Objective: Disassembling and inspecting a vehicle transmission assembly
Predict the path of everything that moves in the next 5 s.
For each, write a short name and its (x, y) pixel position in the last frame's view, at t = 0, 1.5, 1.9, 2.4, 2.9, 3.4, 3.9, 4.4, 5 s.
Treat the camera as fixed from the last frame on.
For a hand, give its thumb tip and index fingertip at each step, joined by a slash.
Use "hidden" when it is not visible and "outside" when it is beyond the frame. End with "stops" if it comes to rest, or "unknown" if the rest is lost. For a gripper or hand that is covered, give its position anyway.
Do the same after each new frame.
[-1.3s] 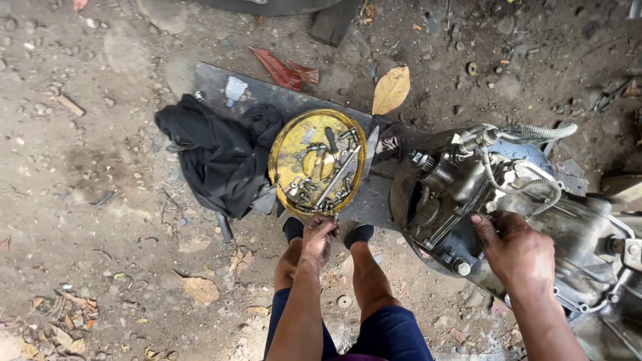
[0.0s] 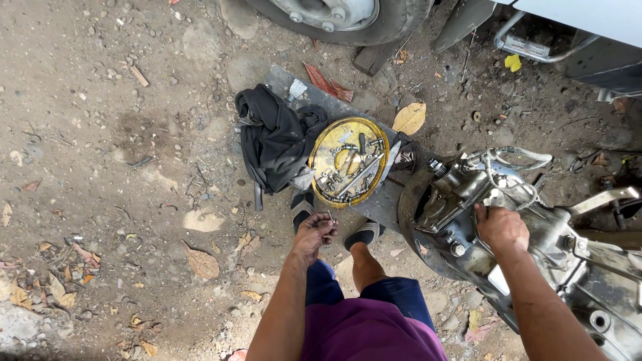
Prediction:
steel bolt: (330, 216) (338, 218) (343, 211) (346, 210) (348, 205) (424, 198) (465, 199) (525, 201) (538, 205)
steel bolt: hidden hidden hidden hidden hidden hidden (489, 202) (526, 199) (540, 198)
left hand: (332, 223)/(330, 218) (333, 223)/(335, 217) (340, 219)/(341, 214) (344, 215)/(344, 210) (347, 208)/(347, 203) (422, 208)/(424, 197) (463, 212)/(464, 200) (521, 219)/(522, 202) (536, 221)/(531, 207)
right hand: (480, 206)/(495, 231) (469, 211)/(485, 213) (461, 211)/(476, 217) (465, 213)/(474, 216) (474, 221)/(478, 217) (473, 213)/(469, 212) (505, 210)/(485, 206) (539, 213)/(510, 197) (550, 211)/(523, 214)

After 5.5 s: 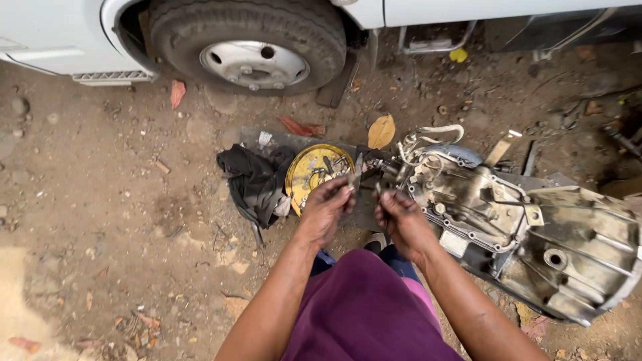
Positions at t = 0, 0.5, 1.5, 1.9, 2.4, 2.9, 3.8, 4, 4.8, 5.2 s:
steel bolt: (350, 178) (331, 225) hidden hidden hidden hidden hidden hidden hidden hidden
steel bolt: (378, 189) (360, 232) (407, 219) (431, 187) hidden hidden hidden hidden hidden hidden
left hand: (350, 190)/(350, 180) (332, 229)/(330, 228) (312, 187)/(301, 182) (268, 194)/(266, 194) (275, 197)/(272, 192) (276, 196)/(272, 200) (437, 177)/(421, 166) (435, 174)/(422, 165) (441, 168)/(415, 159) (435, 148)/(412, 158)
right hand: (386, 192)/(382, 199) (361, 234)/(360, 238) (411, 223)/(410, 219) (430, 192)/(437, 187) (415, 188)/(423, 189) (420, 196)/(433, 201) (425, 192)/(433, 193) (425, 191)/(431, 192) (422, 200)/(426, 197) (416, 196)/(422, 191)

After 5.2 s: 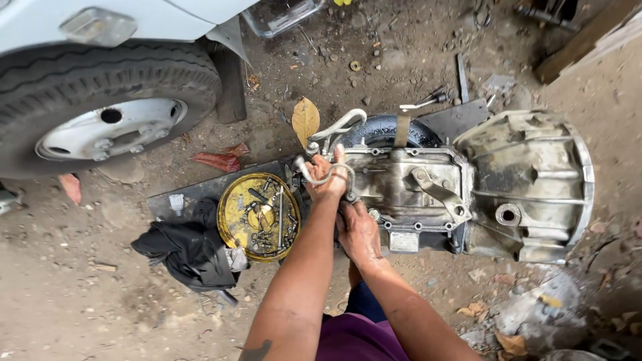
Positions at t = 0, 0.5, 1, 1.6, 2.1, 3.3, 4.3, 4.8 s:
left hand: (339, 147)/(325, 163) (344, 146)/(326, 164) (342, 147)/(327, 165) (350, 148)/(328, 161) (354, 149)/(330, 162) (352, 147)/(330, 160) (353, 150)/(329, 159) (352, 139)/(328, 149)
right hand: (337, 219)/(341, 210) (339, 221)/(341, 211) (339, 221)/(341, 206) (338, 212)/(337, 203) (336, 210)/(339, 206) (336, 212)/(344, 211) (339, 211)/(342, 209) (337, 200)/(344, 197)

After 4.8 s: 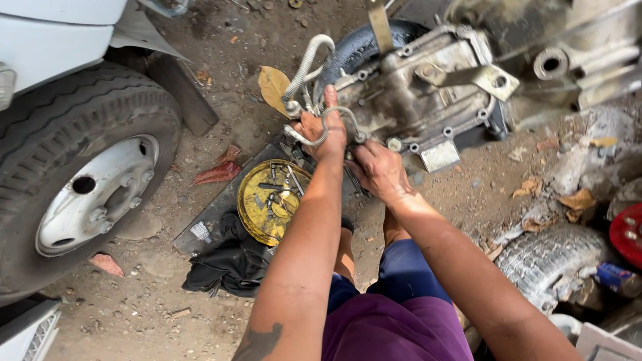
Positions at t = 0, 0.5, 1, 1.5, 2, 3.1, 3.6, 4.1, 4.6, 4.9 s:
left hand: (334, 87)/(314, 111) (333, 87)/(319, 115) (320, 98)/(317, 128) (316, 105)/(313, 131) (324, 97)/(309, 117) (322, 86)/(308, 113) stops
right hand: (349, 162)/(355, 155) (352, 165)/(351, 154) (362, 158)/(366, 156) (359, 163)/(361, 153) (350, 167)/(348, 162) (337, 166)/(342, 160) (341, 163)/(345, 160) stops

